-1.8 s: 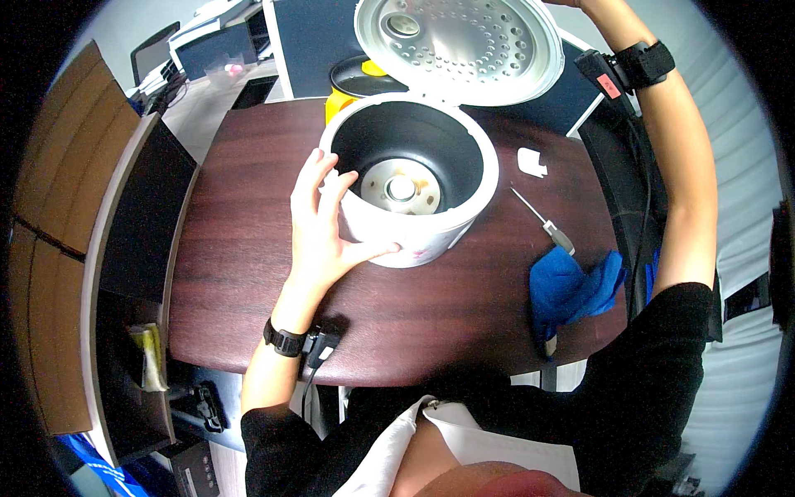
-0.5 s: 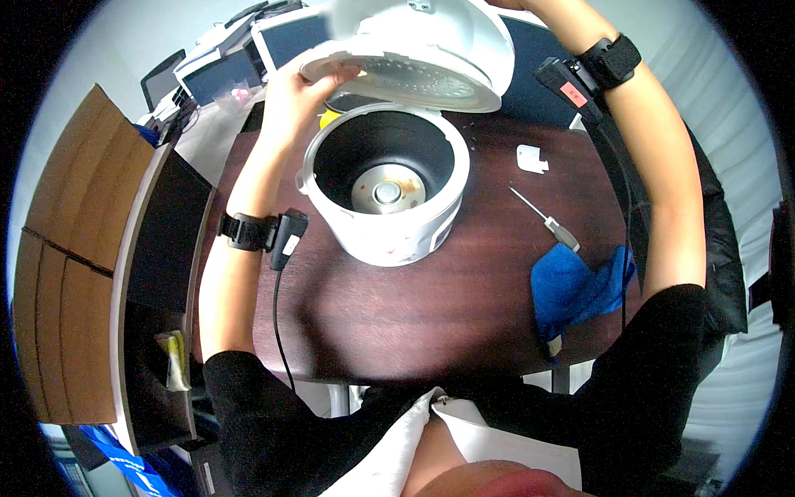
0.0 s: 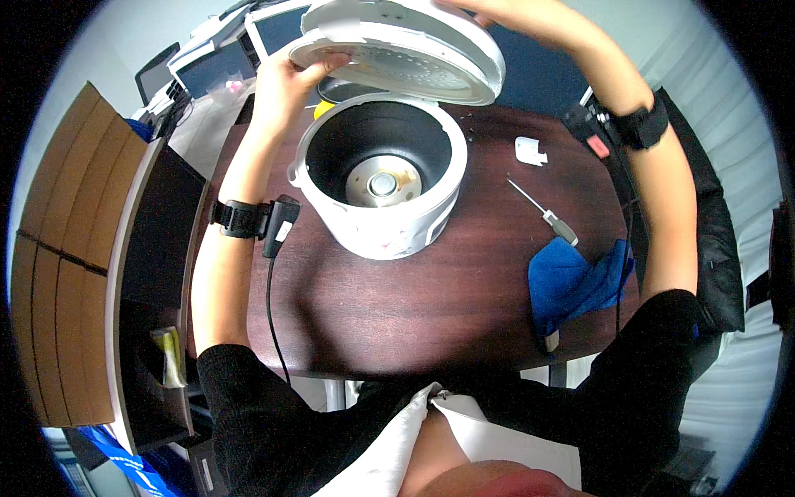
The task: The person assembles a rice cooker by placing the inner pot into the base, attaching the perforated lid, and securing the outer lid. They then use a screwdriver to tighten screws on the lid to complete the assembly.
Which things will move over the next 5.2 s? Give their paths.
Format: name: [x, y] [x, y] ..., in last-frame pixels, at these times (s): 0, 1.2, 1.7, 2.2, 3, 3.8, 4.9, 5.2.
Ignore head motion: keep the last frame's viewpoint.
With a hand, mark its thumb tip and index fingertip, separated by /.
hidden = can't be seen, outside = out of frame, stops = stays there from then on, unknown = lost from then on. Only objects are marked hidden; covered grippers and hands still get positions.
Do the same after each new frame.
white cooker lid with perforated metal liner: [400, 52] [418, 37] [420, 40] [392, 46] [378, 38] [381, 32] [370, 24] [368, 23]
left hand: [343, 63]/[335, 49] [367, 30]/[360, 24] [364, 28]/[364, 17] [345, 41]/[332, 35] [336, 71]/[316, 15] [307, 55]/[308, 35] [310, 60]/[314, 41] [311, 59]/[314, 38]
right hand: outside/[428, 1] [454, 93]/[470, 57] [450, 97]/[454, 72] [430, 89]/[425, 76] [408, 102]/[402, 78] [448, 25]/[458, 8] outside outside

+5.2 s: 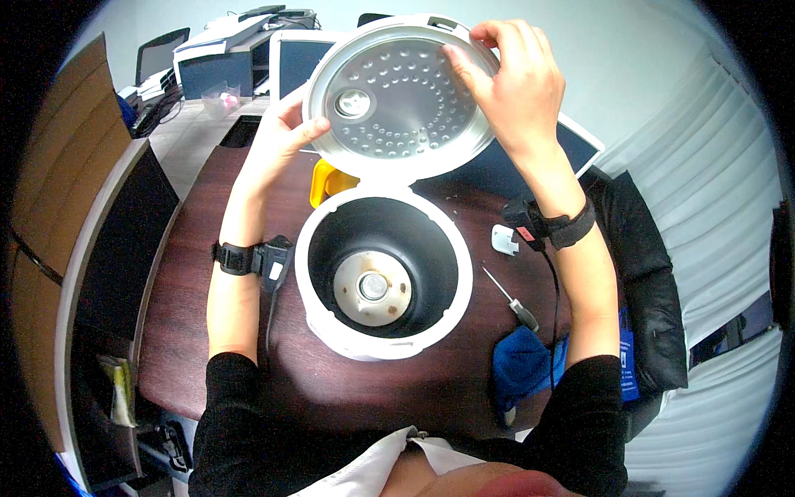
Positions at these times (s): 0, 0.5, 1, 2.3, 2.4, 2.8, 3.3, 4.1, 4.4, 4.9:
white cooker lid with perforated metal liner: [402, 99] [405, 103] [404, 106] [410, 110] [409, 109] [405, 113] [407, 119] [414, 111] stops
left hand: [330, 121]/[333, 90] [336, 118]/[335, 88] [312, 107]/[338, 75] [318, 107]/[341, 74] [330, 114]/[343, 75] [355, 139]/[348, 75] [351, 141]/[345, 68] [342, 125]/[334, 76] [344, 135]/[337, 82] [342, 161]/[343, 104]
right hand: [451, 51]/[477, 35] [464, 27]/[485, 37] [467, 32]/[484, 42] [451, 57]/[477, 44] [453, 62]/[480, 43] [459, 62]/[482, 55] [468, 71]/[495, 62] [455, 173]/[473, 122] [459, 173]/[464, 141] [460, 180]/[468, 149]

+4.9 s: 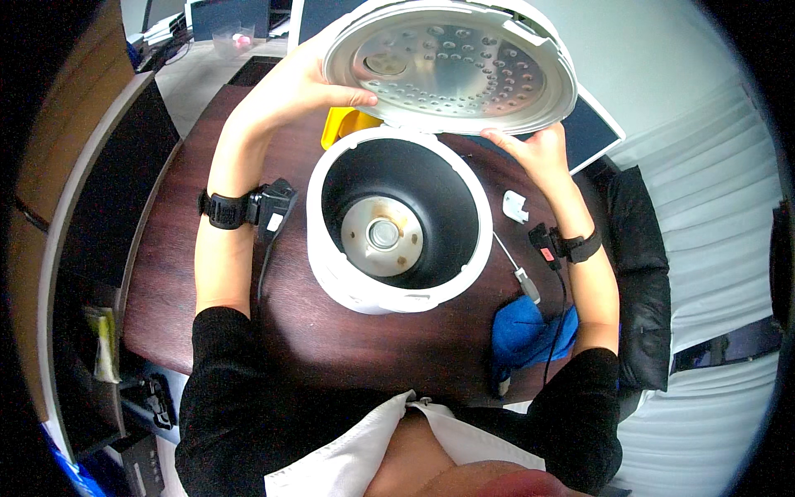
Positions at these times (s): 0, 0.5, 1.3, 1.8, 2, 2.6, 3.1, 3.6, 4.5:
white rice cooker body: [397, 220] [397, 220] [397, 220] [397, 220] [382, 294] [401, 314] [399, 329] [423, 319] [427, 298]
white cooker lid with perforated metal liner: [450, 65] [445, 74] [412, 188] [404, 205] [400, 206] [400, 231] [373, 259] [391, 266] [402, 229]
left hand: [368, 99]/[375, 43] [363, 109]/[373, 59] [354, 146]/[382, 111] [338, 162]/[374, 122] [335, 153]/[373, 124] [339, 165]/[331, 136] [309, 143]/[291, 136] [349, 257]/[320, 192] [374, 276]/[368, 192]
right hand: [485, 137]/[497, 109] [481, 138]/[493, 105] [489, 161]/[484, 145] [481, 165]/[471, 140] [477, 172]/[466, 144] [490, 215]/[480, 197] [461, 322]/[446, 299] [463, 212]/[420, 235] [444, 236]/[427, 266]

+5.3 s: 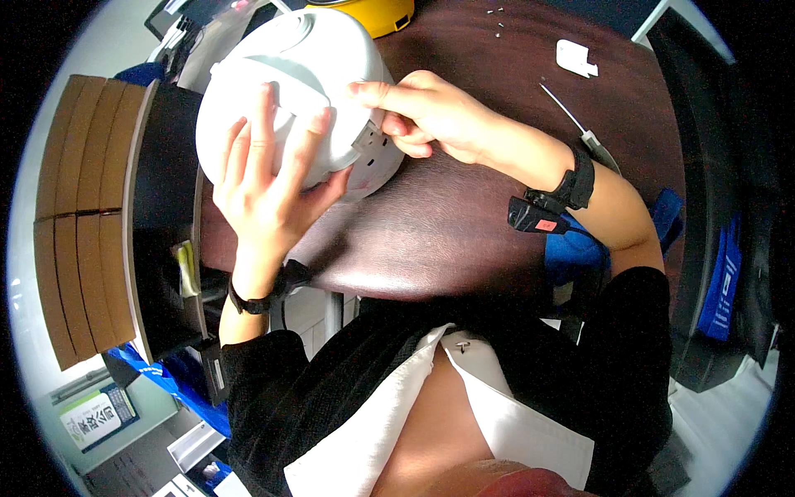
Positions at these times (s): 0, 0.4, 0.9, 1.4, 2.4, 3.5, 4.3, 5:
white rice cooker body: [373, 168] [362, 161] [390, 150] [405, 137] [426, 126] [426, 126] [426, 126] [430, 103]
white cooker lid with perforated metal liner: [289, 99] [288, 88] [342, 54] [362, 44] [351, 45] [351, 45] [351, 45] [347, 54]
small white plastic hinge cover: [574, 57] [574, 57] [574, 57] [574, 57] [574, 57] [593, 61] [491, 105] [437, 154]
left hand: [328, 157]/[324, 103] [331, 159]/[331, 108] [376, 142]/[382, 87] [379, 131]/[375, 49] [359, 134]/[407, 48] [361, 133]/[402, 47] [372, 125]/[404, 46] [387, 127]/[403, 41]
right hand: [349, 93]/[381, 132] [340, 98]/[369, 142] [403, 75]/[429, 140] [402, 79]/[405, 122] [595, 27]/[618, 49] [604, 48]/[609, 60] [537, 71]/[544, 103] [444, 118]/[442, 143]

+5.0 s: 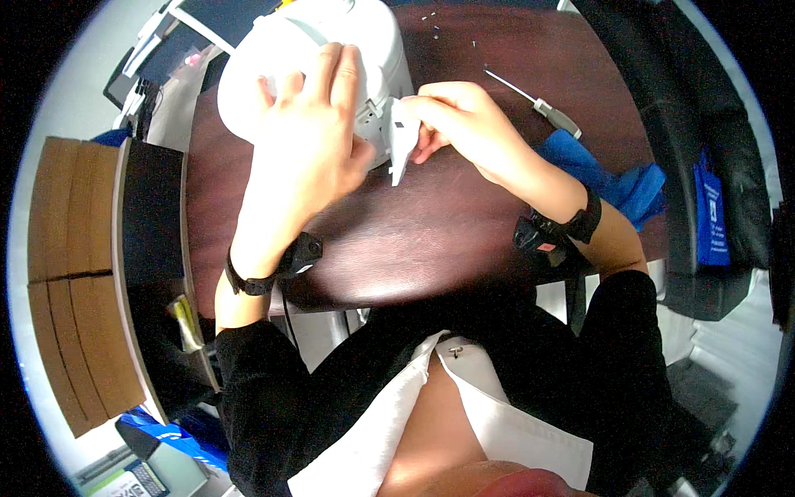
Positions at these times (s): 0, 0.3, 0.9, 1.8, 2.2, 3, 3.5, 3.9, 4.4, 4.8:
white rice cooker body: [385, 99] [385, 107] [387, 115] [366, 130] [354, 141] [336, 143] stops
white cooker lid with perforated metal liner: [304, 68] [309, 63] [317, 62] [311, 70] [306, 73] [315, 82] [312, 81] [302, 77] stops
small white plastic hinge cover: [402, 137] [417, 137] [423, 115] [421, 117] [393, 129] [384, 127] [375, 126] [370, 125] [368, 133] [372, 141]
left hand: [352, 127]/[350, 45] [376, 108]/[346, 43] [368, 97]/[337, 45] [303, 31]/[286, 31] [303, 27]/[291, 38] [318, 17]/[300, 38] [306, 12]/[287, 32] [267, 47]/[250, 35] [358, 164]/[330, 145] [359, 167]/[340, 153]
right hand: [401, 105]/[405, 130] [418, 103]/[415, 124] [419, 84]/[416, 104] [415, 96]/[404, 88] [390, 132]/[387, 107] [377, 137]/[397, 108] [369, 123]/[395, 97] [367, 128]/[393, 100] [387, 126]/[401, 102] [398, 137]/[411, 108]

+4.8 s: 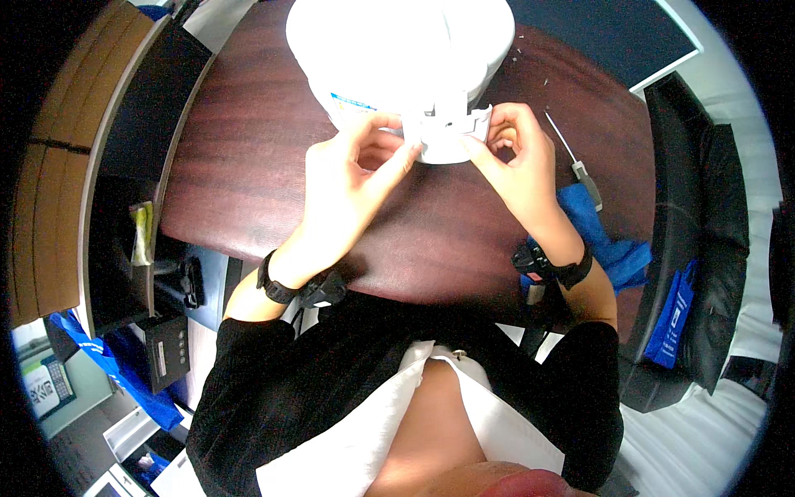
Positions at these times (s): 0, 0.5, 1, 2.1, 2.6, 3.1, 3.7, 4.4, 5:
small white plastic hinge cover: [446, 134] [450, 134] [450, 142] [437, 119] [438, 116] [439, 117] [435, 118] stops
left hand: [414, 151]/[401, 127] [414, 152]/[406, 139] [401, 150]/[399, 138] [402, 137]/[379, 114] [421, 130]/[438, 56] [426, 127]/[437, 64] [434, 128]/[438, 69] [433, 126]/[436, 67] [432, 133]/[431, 70]
right hand: [459, 139]/[483, 120] [458, 137]/[475, 116] [466, 142]/[480, 119] [453, 121]/[479, 96] [447, 123]/[475, 99] [446, 116]/[458, 40] [431, 122]/[449, 51] [438, 117]/[453, 48] [448, 112]/[449, 52]

